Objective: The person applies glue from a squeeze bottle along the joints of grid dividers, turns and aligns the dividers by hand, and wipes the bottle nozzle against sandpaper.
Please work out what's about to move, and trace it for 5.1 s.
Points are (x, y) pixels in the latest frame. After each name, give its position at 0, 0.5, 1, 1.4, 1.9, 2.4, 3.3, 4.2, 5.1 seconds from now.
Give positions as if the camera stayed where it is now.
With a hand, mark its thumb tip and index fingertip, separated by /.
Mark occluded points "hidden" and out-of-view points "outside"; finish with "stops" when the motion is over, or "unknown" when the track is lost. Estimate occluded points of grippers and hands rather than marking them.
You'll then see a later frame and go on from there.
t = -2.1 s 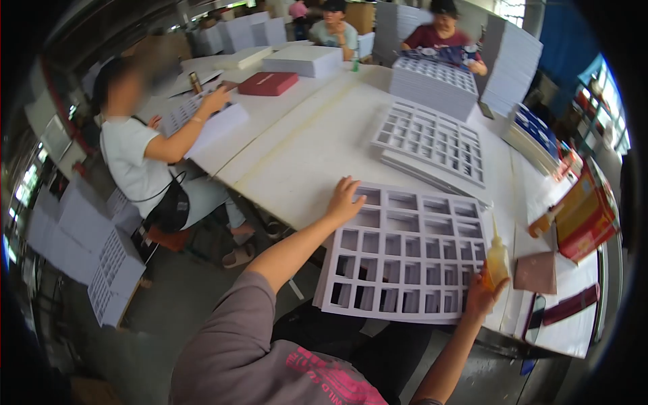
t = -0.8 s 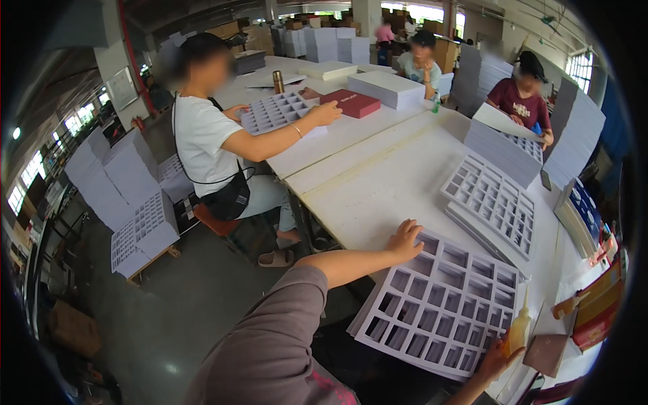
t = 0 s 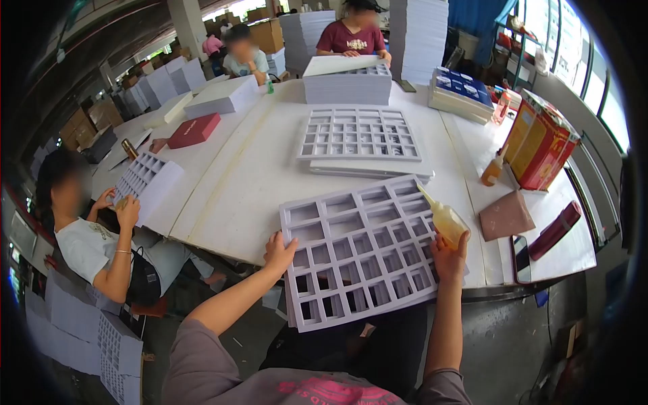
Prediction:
yellow glue squeeze bottle: (447, 223) (456, 223) (443, 220) (424, 202) (417, 206) (415, 216) (344, 295) (472, 228) (388, 306)
white grid divider: (359, 248) (357, 258) (383, 291) (382, 289) (381, 288) (381, 290) (381, 293) (379, 277) (376, 279)
left hand: (294, 243)/(283, 232) (285, 256)/(284, 241) (338, 351)/(349, 340) (337, 362)/(350, 358) (340, 360)/(349, 358) (341, 359)/(350, 356) (343, 363)/(353, 357) (342, 347)/(354, 348) (346, 353)/(357, 347)
right hand: (469, 232)/(452, 224) (476, 230)/(458, 221) (449, 223)/(464, 213) (426, 201)/(442, 196) (422, 202)/(434, 203) (420, 214)/(431, 213) (348, 298)/(363, 285) (476, 226)/(486, 228) (393, 310)/(408, 298)

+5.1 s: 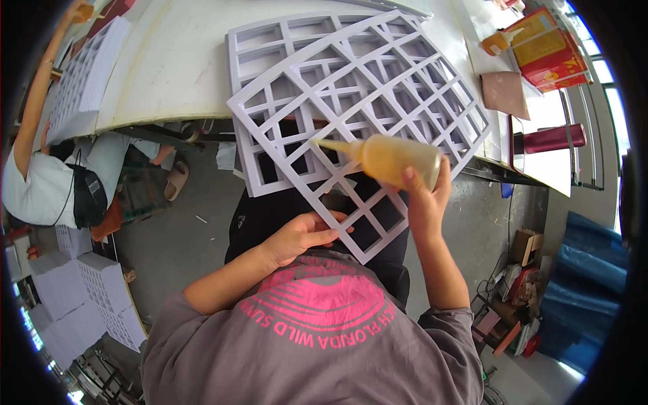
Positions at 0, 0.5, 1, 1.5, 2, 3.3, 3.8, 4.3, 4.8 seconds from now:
yellow glue squeeze bottle: (395, 161) (499, 166) (517, 183) (454, 232) (405, 247) (334, 25) (299, 99) (341, 98) (388, 49)
white grid divider: (359, 122) (367, 115) (371, 113) (366, 126) (357, 115) (330, 126) (316, 127) (319, 125) (312, 125)
left hand: (336, 231)/(346, 219) (291, 203)/(307, 195) (284, 204)/(300, 188) (286, 204)/(300, 188) (286, 204)/(301, 189) (214, 159)/(229, 150) (214, 164)/(228, 152) (200, 147)/(213, 133) (216, 182)/(218, 160)
right hand: (406, 168)/(421, 152) (515, 178)/(511, 170) (528, 189)/(526, 190) (469, 238)/(469, 228) (434, 255)/(416, 232) (340, 19)/(359, 20) (307, 91)/(320, 85) (360, 90)/(359, 85) (400, 45)/(407, 49)

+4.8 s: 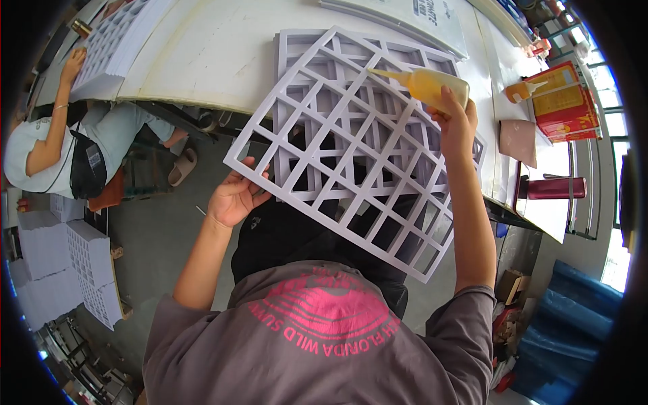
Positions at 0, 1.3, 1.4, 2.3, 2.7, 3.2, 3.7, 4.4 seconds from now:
yellow glue squeeze bottle: (433, 88) (459, 119) (443, 149) (506, 219) (496, 207) (418, 182) (348, 169) (478, 127)
white grid divider: (349, 144) (349, 136) (349, 137) (412, 152) (399, 144) (381, 137) (391, 132) (349, 125)
left hand: (243, 181)/(249, 159) (241, 165)/(248, 140) (244, 163)/(249, 138) (337, 237)/(338, 221) (332, 233)/(335, 218) (333, 233)/(335, 217) (328, 232)/(333, 215) (252, 184)/(259, 166)
right hand: (446, 88)/(448, 91) (474, 121)/(470, 121) (461, 151)/(458, 147) (516, 227)/(513, 226) (505, 213)/(505, 214) (424, 193)/(442, 180) (378, 170)/(369, 147) (491, 131)/(490, 130)

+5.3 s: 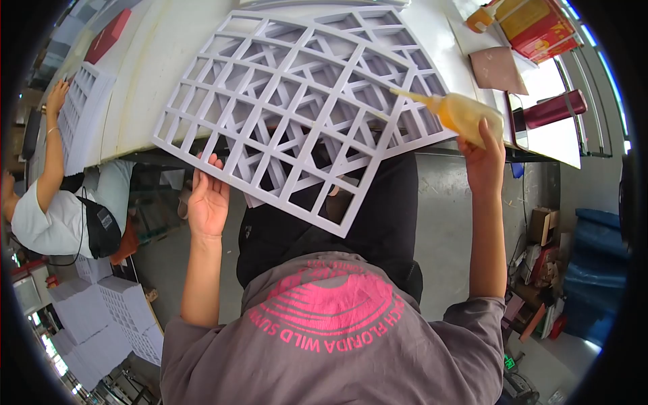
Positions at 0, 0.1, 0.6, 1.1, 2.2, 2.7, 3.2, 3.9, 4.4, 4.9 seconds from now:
yellow glue squeeze bottle: (466, 117) (475, 103) (466, 135) (418, 230) (493, 87) (491, 84) (487, 82) (490, 85) (488, 82) (486, 80)
white grid divider: (278, 113) (286, 110) (291, 113) (288, 116) outside outside stops
left hand: (201, 174)/(202, 155) (201, 176)/(205, 158) (203, 178)/(209, 159) (202, 176)/(208, 158) (255, 24)/(255, 19) (291, 1)/outside (184, 93)/(178, 87) (176, 92)/(172, 87) (413, 361)/(425, 343) (423, 352)/(433, 332)
right hand: (486, 119)/(479, 112) (488, 105)/(488, 102) (481, 136)/(480, 129) (439, 229)/(430, 214) (507, 101)/(493, 83) (507, 97)/(492, 85) (503, 95)/(483, 75) (507, 102)/(486, 79) (503, 96)/(481, 79) (502, 93)/(480, 77)

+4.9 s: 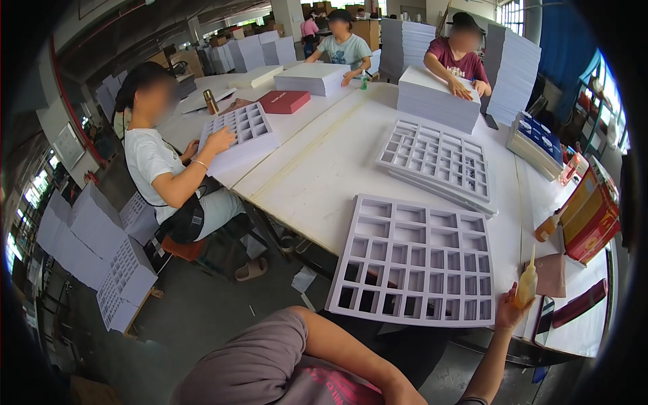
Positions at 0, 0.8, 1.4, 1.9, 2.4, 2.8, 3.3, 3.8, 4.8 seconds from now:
yellow glue squeeze bottle: (525, 286) (526, 284) (526, 283) (526, 282) (524, 281) (531, 287) (512, 262) (496, 241) (469, 257)
white grid divider: (417, 258) (417, 258) (417, 258) (417, 258) (417, 258) (415, 264) (421, 299) (424, 310) (423, 310)
left hand: outside outside (370, 210)/(369, 199) (318, 201)/(316, 193) (351, 243)/(342, 229) (351, 244)/(348, 225) (369, 330)/(377, 326) (366, 350)/(375, 354) (370, 350)/(376, 355)
right hand: (534, 296)/(523, 283) (535, 295)/(523, 282) (537, 296)/(525, 282) (536, 295)/(523, 280) (529, 290)/(525, 282) (544, 297)/(535, 286) (516, 267)/(526, 263) (498, 240)/(509, 242) (476, 256)/(482, 259)

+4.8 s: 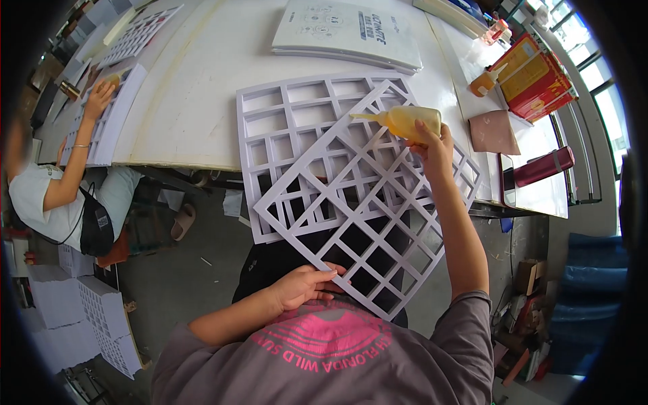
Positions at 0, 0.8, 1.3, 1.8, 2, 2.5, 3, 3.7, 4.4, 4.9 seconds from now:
yellow glue squeeze bottle: (409, 123) (363, 196) (473, 148) (450, 172) (426, 195) (357, 248) (494, 189) (447, 231) (438, 241) (501, 219)
white grid divider: (370, 192) (364, 194) (366, 185) (364, 184) (364, 186) (362, 185) (367, 171) (361, 178) (358, 174) (372, 169)
left hand: (333, 272)/(342, 272) (329, 266)/(338, 259) (327, 267)/(336, 266) (334, 277)/(341, 271) (337, 279)/(343, 272) (337, 278)/(342, 274) (303, 245)/(314, 239) (316, 267)/(322, 250) (301, 255)/(308, 236) (292, 241)/(303, 227)
right hand: (419, 121)/(425, 122) (381, 198)/(374, 183) (481, 148)/(487, 151) (460, 174)/(464, 172) (436, 198)/(442, 192) (371, 253)/(374, 234) (501, 192)/(505, 194) (456, 234)/(459, 229) (455, 248)/(447, 237) (508, 222)/(509, 225)

